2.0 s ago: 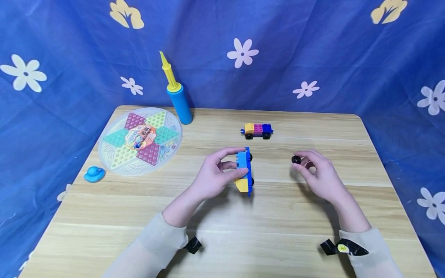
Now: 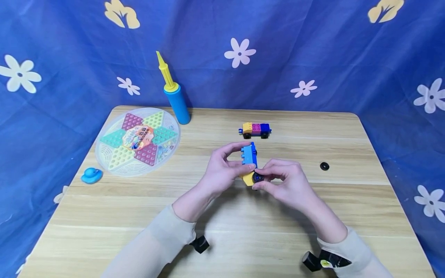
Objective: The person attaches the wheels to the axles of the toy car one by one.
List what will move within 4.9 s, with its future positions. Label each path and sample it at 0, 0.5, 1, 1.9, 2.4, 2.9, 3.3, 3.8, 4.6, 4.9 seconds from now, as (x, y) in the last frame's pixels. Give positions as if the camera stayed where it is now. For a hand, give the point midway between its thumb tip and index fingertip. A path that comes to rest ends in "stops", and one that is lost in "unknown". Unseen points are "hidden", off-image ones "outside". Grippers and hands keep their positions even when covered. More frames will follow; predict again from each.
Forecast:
small black toy wheel: (258, 178) (259, 181) (259, 181) (254, 175) (254, 176) (248, 177) (247, 178) (249, 179) (258, 182) (259, 182)
small black toy wheel: (324, 166) (324, 166) (324, 166) (324, 166) (324, 166) (325, 166) (321, 158) (306, 145) (275, 152) (265, 156)
left hand: (241, 155) (243, 157) (243, 155) (236, 150) (237, 151) (232, 152) (231, 153) (235, 153) (245, 155) (246, 155)
right hand: (242, 181) (243, 185) (244, 182) (281, 165) (304, 161) (309, 165) (307, 158) (291, 144) (259, 151) (250, 155)

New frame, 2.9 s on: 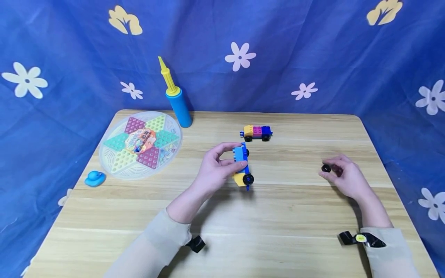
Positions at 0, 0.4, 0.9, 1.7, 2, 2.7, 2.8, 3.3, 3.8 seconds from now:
blue and yellow toy block car: (242, 166) (242, 167) (244, 168) (254, 170) (254, 170) (254, 171) (254, 172) (253, 172) (252, 175)
small black toy wheel: (248, 179) (247, 180) (250, 181) (259, 184) (260, 185) (260, 186) (261, 187) (259, 187) (258, 190)
small black toy wheel: (326, 168) (322, 160) (305, 147) (273, 154) (263, 158) (258, 160) (258, 159) (256, 159) (254, 165)
left hand: (232, 154) (232, 155) (236, 155) (246, 157) (247, 157) (247, 160) stops
right hand: (311, 168) (308, 160) (291, 146) (260, 153) (250, 157) (246, 162) (247, 161) (245, 160) (244, 165)

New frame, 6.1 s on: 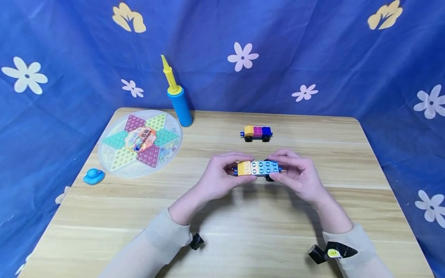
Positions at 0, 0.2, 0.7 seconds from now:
small black toy wheel: (270, 178) (269, 181) (266, 169)
left hand: (244, 170) (243, 172) (242, 160)

